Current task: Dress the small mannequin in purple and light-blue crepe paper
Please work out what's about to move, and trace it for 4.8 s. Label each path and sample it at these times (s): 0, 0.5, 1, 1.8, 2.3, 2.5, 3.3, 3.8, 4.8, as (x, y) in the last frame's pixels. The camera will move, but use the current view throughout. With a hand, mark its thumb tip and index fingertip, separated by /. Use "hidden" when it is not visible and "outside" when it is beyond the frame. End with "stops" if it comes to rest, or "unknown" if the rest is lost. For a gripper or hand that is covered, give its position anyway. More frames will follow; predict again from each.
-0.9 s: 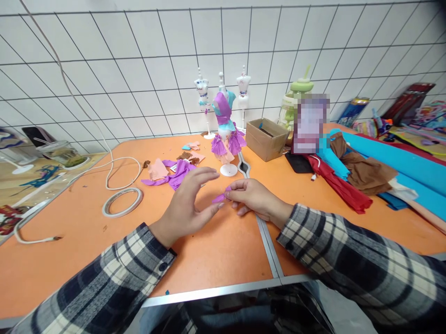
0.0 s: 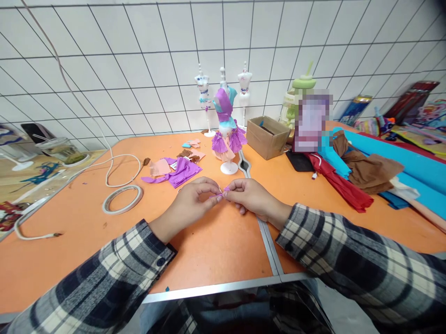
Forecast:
small pleated purple crepe paper piece: (223, 193) (225, 197) (224, 203) (209, 181) (214, 185) (215, 185) (222, 196) (223, 194) (224, 212)
left hand: (222, 197)/(223, 198) (220, 201)/(223, 203) (221, 206)/(225, 206) (210, 184)/(210, 184) (216, 189)/(213, 192) (215, 188)/(213, 192) (219, 198)/(223, 200) (221, 195)/(223, 202) (219, 213)/(220, 218)
right hand: (222, 196)/(227, 195) (227, 187)/(225, 191) (222, 198)/(223, 199) (229, 192)/(210, 183) (221, 191)/(222, 189) (222, 193)/(226, 192) (221, 201)/(226, 197) (219, 200)/(227, 197) (226, 209)/(224, 208)

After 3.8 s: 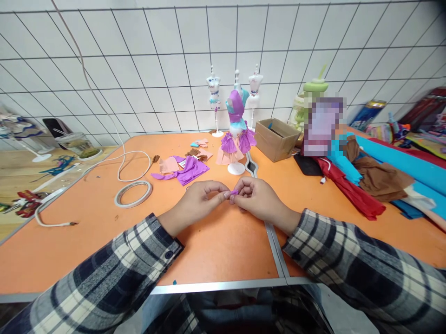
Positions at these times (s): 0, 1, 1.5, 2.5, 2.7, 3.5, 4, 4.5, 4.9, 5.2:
small pleated purple crepe paper piece: (232, 193) (232, 211) (233, 209) (219, 205) (219, 194) (224, 201) (223, 196) (227, 192) (197, 167) (194, 168)
left hand: (230, 194)/(231, 201) (227, 211)/(228, 217) (230, 209)/(227, 215) (226, 203)/(223, 207) (224, 192)/(223, 195) (229, 198)/(223, 208) (226, 190)/(231, 195) (229, 193)/(228, 195) (199, 166)/(200, 164) (197, 167)/(196, 165)
right hand: (228, 199)/(235, 196) (233, 208)/(232, 207) (235, 204)/(233, 204) (232, 203)/(230, 204) (241, 189)/(228, 187) (236, 198)/(228, 189) (234, 195)/(233, 196) (237, 192)/(228, 174) (209, 193)/(202, 185) (203, 204)/(200, 198)

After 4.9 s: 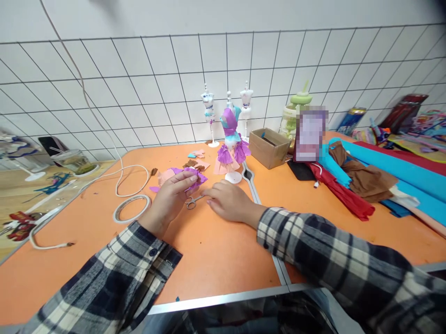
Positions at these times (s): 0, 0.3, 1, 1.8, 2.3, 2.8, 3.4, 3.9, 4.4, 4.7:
small pleated purple crepe paper piece: (196, 179) (193, 180) (203, 187) (214, 190) (216, 194) (216, 199) (209, 195) (212, 200) (228, 226) (228, 225)
small metal scissors: (195, 200) (199, 201) (229, 206) (228, 202) (231, 203) (232, 205) (242, 195) (244, 211) stops
tiny purple crepe paper offcut: hidden hidden hidden hidden hidden hidden (226, 189) (230, 201) (229, 196) hidden
left hand: (198, 178)/(198, 176) (196, 179)/(194, 177) (206, 183)/(207, 184) (217, 193)/(216, 195) (219, 197)/(217, 198) (222, 200)/(220, 202) (216, 192)/(213, 197) (220, 199)/(219, 202) (235, 231)/(238, 238) (234, 230)/(239, 235)
right hand: (208, 203)/(200, 196) (203, 215)/(199, 209) (236, 210)/(236, 208) (223, 223)/(228, 211) (223, 221)/(228, 214) (227, 225)/(231, 216) (240, 207)/(241, 200) (240, 197)/(232, 194) (231, 195)/(230, 196) (238, 188)/(236, 188)

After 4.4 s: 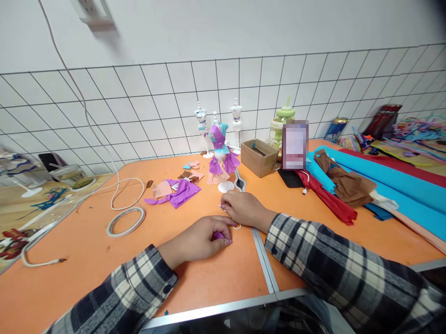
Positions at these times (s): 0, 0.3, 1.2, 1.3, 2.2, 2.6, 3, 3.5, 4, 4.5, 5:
small pleated purple crepe paper piece: (220, 237) (220, 236) (223, 221) (221, 216) (215, 220) (221, 216) (219, 211) (217, 210) (218, 211) (221, 168) (220, 168)
left hand: (226, 242)/(229, 248) (226, 240)/(230, 246) (229, 223)/(231, 225) (225, 216)/(226, 219) (215, 214)/(226, 199) (223, 216)/(220, 216) (218, 210)/(217, 211) (219, 214)/(219, 198) (222, 214)/(219, 196) (198, 160)/(197, 146) (215, 169)/(224, 145)
right hand: (224, 205)/(223, 206) (229, 198)/(228, 198) (270, 156)/(263, 147) (272, 155)/(266, 147) (213, 215)/(216, 217) (218, 211)/(224, 209) (217, 214)/(222, 211) (218, 211)/(226, 210) (219, 207)/(220, 206) (224, 162)/(224, 163) (223, 163)/(223, 164)

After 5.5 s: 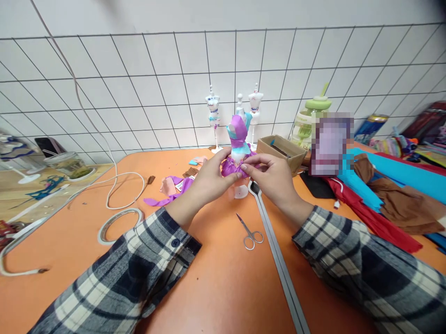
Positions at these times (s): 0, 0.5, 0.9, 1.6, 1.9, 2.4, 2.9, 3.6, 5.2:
small metal scissors: (249, 234) (249, 234) (249, 234) (249, 234) (249, 234) (249, 234) (249, 234) (245, 228) (244, 219)
small mannequin in purple and light-blue dress: (239, 152) (241, 153) (240, 154) (235, 152) (236, 152) (238, 152) (236, 152) (231, 152) (220, 153)
left hand: (242, 172)/(241, 150) (243, 174)/(245, 150) (245, 165)/(244, 154) (240, 160)/(238, 152) (239, 160)/(235, 146) (242, 162)/(237, 150) (239, 176)/(219, 141) (240, 203)/(226, 190) (230, 192)/(227, 189)
right hand: (242, 166)/(242, 165) (243, 164)/(255, 163) (242, 164)/(257, 165) (241, 182)/(234, 182) (246, 188)/(235, 184) (247, 187)/(236, 183) (249, 189)/(243, 191) (245, 233)/(246, 226) (248, 223)/(241, 222)

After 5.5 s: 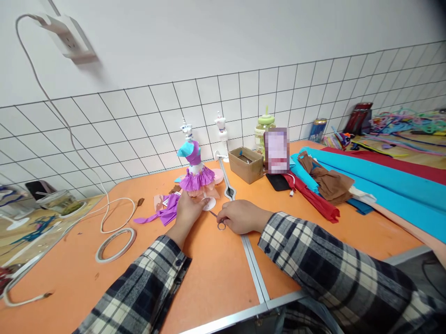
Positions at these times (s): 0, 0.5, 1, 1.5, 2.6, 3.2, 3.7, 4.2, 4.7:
peach crepe paper piece: hidden (221, 192) (221, 192) (220, 204) hidden (184, 213) (184, 213) (184, 213) hidden
small light-blue crepe paper piece: (178, 180) (178, 180) (178, 180) (178, 180) (178, 180) (178, 180) (173, 187) (165, 196) (198, 217)
left hand: (208, 199)/(200, 194) (206, 199)/(204, 198) (207, 199)/(204, 199) (207, 201)/(204, 199) (171, 217)/(171, 214) (161, 188)/(163, 188) unknown
right hand: (224, 222)/(218, 223) (222, 226)/(217, 225) (223, 221)/(217, 221) (227, 209)/(223, 209) (177, 222)/(180, 216) (220, 233)/(221, 233) (222, 226)/(225, 229) (221, 217)/(218, 218) (203, 214)/(202, 209)

